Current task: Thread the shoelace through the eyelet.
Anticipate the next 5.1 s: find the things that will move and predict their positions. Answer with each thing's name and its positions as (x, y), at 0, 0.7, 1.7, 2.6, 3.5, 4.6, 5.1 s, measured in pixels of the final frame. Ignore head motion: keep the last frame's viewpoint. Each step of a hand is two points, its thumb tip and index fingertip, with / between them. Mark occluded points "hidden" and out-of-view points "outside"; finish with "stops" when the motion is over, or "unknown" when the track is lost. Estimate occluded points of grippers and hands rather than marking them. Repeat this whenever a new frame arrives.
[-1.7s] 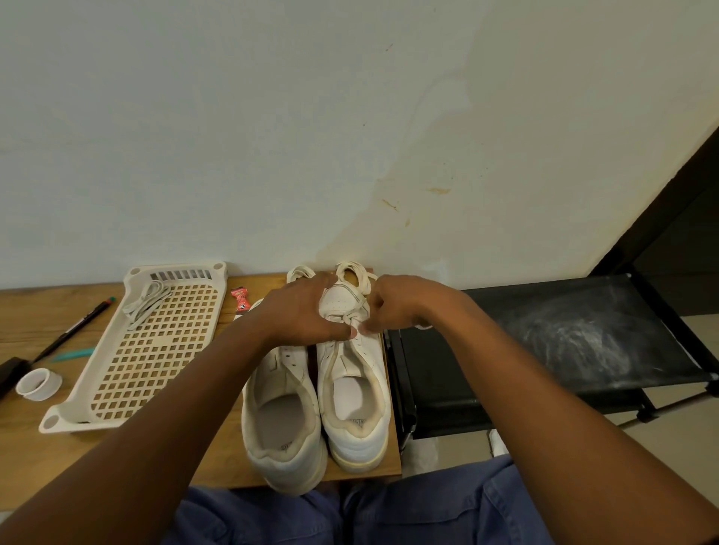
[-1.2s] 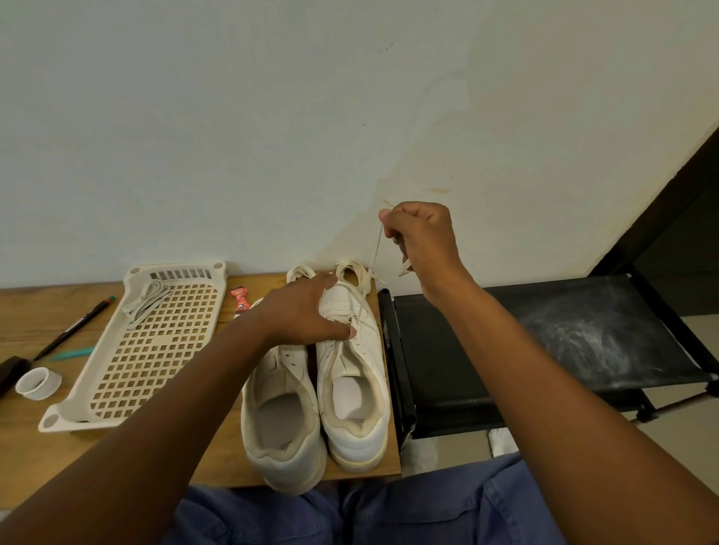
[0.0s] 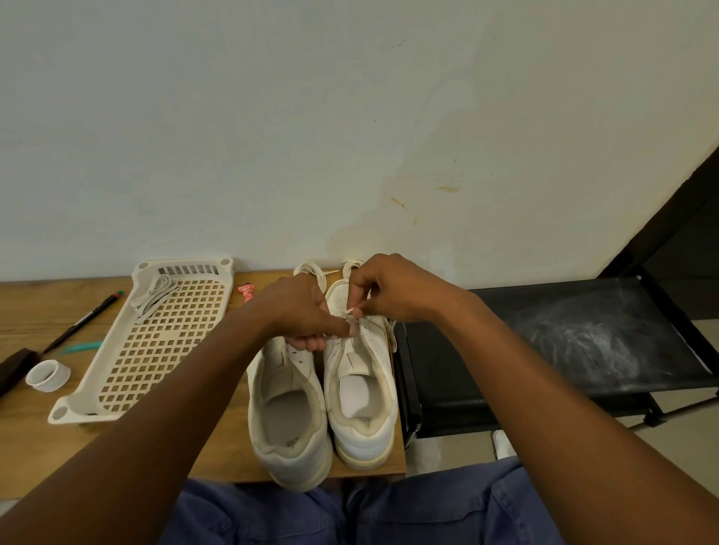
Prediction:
white shoelace: (359, 316) (338, 325) (302, 317) (293, 286) (332, 300) (355, 313) (348, 305)
left hand: (349, 330)/(328, 336) (327, 332)/(323, 333) (310, 246)/(312, 261) (253, 223)/(238, 243) (305, 232)/(328, 286) (258, 223)/(270, 216) (335, 263)/(342, 279)
right hand: (356, 311)/(351, 307) (350, 335)/(349, 326) (329, 349)/(331, 321) (336, 350)/(329, 323) (321, 243)/(315, 259) (392, 296)/(398, 294) (357, 265)/(354, 276)

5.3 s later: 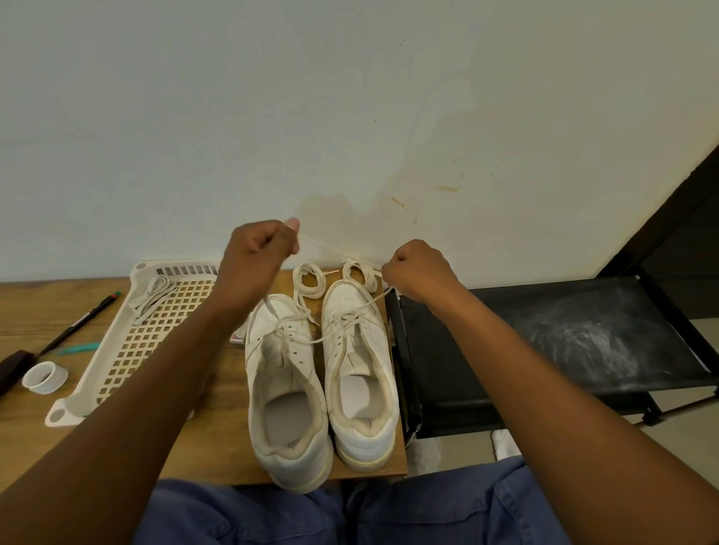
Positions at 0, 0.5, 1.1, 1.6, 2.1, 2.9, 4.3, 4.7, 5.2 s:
white shoelace: (357, 308) (356, 306) (326, 311) (360, 319) (361, 319) (376, 311) (386, 282) (404, 333) (339, 324)
left hand: (293, 218)/(298, 256) (239, 202)/(238, 222) (323, 269)/(325, 251) (351, 329)/(355, 329) (355, 325)/(354, 329) (359, 340)/(349, 276) (352, 319)/(350, 280) (354, 324)/(326, 338) (321, 335)/(315, 340)
right hand: (389, 272)/(394, 283) (393, 292)/(405, 292) (347, 332)/(372, 333) (379, 333)/(377, 330) (373, 331)/(376, 335) (376, 251)/(382, 259) (410, 217)/(399, 233) (420, 269)/(411, 243) (350, 325)/(339, 322)

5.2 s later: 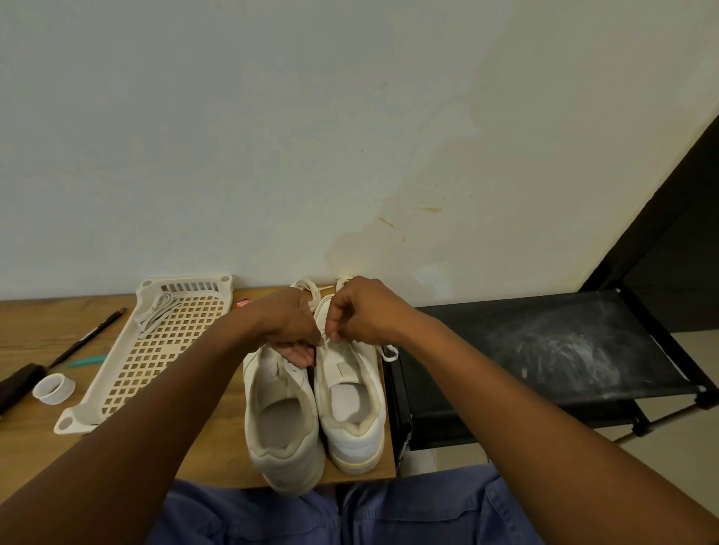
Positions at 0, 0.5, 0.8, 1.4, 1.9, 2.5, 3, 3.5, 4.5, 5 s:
white shoelace: (330, 335) (325, 338) (323, 339) (305, 327) (317, 316) (311, 342) (326, 336) (335, 311) (326, 334) (343, 338)
left hand: (314, 346)/(308, 351) (312, 345)/(312, 352) (313, 354)/(315, 353) (319, 274)/(312, 285) (298, 264)/(301, 270) (295, 333)/(291, 327) (320, 347)/(310, 347) (287, 226)/(292, 249) (325, 292)/(332, 278) (339, 341)/(338, 341)
right hand: (341, 336)/(330, 333) (332, 341)/(336, 342) (323, 336)/(344, 338) (320, 362)/(321, 325) (324, 363)/(321, 322) (323, 361)/(317, 326) (320, 300)/(322, 327) (336, 242)/(344, 260) (362, 347)/(365, 343) (373, 349)/(364, 343)

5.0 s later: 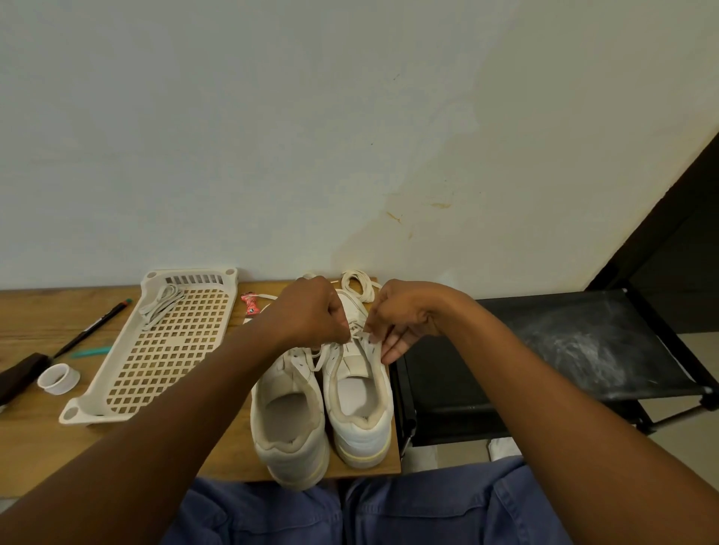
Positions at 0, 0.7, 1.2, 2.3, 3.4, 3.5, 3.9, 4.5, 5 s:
white shoelace: (351, 333) (360, 331) (366, 326) (375, 338) (335, 333) stops
left hand: (346, 335)/(345, 335) (361, 339)/(360, 321) (344, 375)/(348, 300) (360, 321)/(335, 320) (321, 343)/(322, 351) stops
right hand: (380, 344)/(371, 338) (372, 338)/(371, 339) (387, 242)/(390, 252) (361, 279)/(393, 303) (347, 334)/(333, 317) (347, 335)/(333, 322) (348, 326)/(341, 328) (344, 330)/(344, 335) (344, 336)/(343, 341)

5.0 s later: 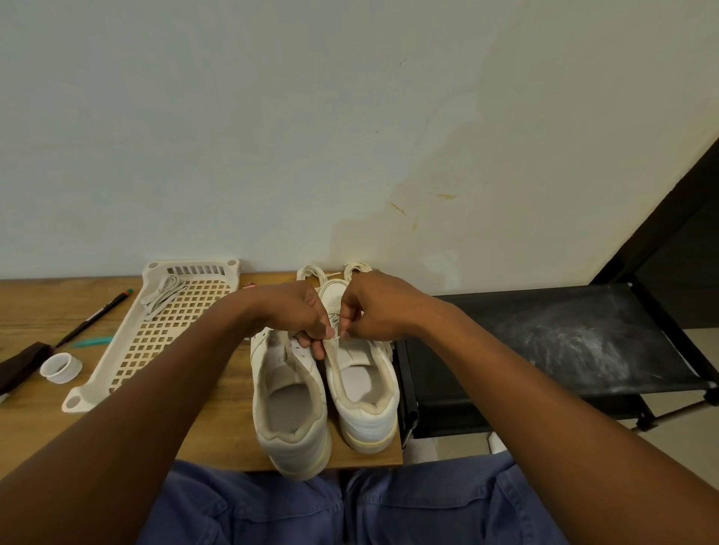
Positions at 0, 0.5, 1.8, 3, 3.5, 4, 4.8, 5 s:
white shoelace: (336, 327) (333, 328) (331, 320) (333, 314) (350, 297) (322, 317) (356, 327) (359, 326)
left hand: (327, 333)/(328, 345) (316, 333)/(328, 345) (325, 316)/(331, 317) (343, 253)/(331, 284) (256, 196)/(264, 225) (286, 202)/(281, 222) (351, 330)/(356, 330) (352, 326)/(353, 328)
right hand: (347, 327)/(346, 332) (335, 339)/(340, 336) (353, 352)/(345, 305) (338, 324)/(329, 298) (362, 226)/(356, 247) (346, 323)/(370, 311) (382, 336)/(375, 330) (382, 335)/(375, 329)

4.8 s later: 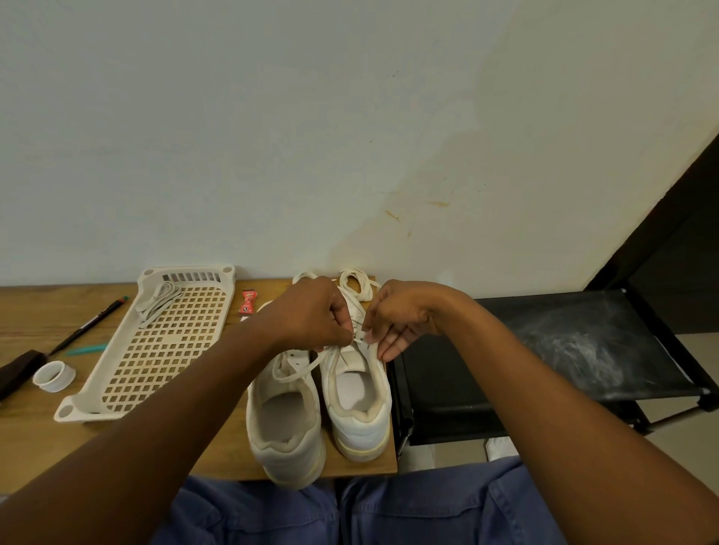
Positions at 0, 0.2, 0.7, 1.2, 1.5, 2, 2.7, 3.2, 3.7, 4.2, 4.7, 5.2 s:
left hand: (346, 338)/(350, 338) (346, 334)/(348, 336) (347, 330)/(342, 337) (358, 336)/(354, 337) (354, 360)/(355, 306) (347, 371)/(346, 299) (349, 369)/(345, 307) (346, 335)/(346, 328) (351, 345)/(348, 329) (350, 346)/(347, 333) (349, 345)/(347, 333) (349, 320)/(327, 333)
right hand: (377, 344)/(370, 338) (377, 342)/(370, 336) (374, 344)/(370, 337) (374, 337)/(370, 340) (371, 326)/(371, 333) (363, 295)/(375, 303) (379, 247)/(382, 266) (377, 317)/(364, 308) (370, 332)/(381, 335) (376, 350)/(374, 343) (369, 334)/(367, 336) (380, 305)/(366, 304)

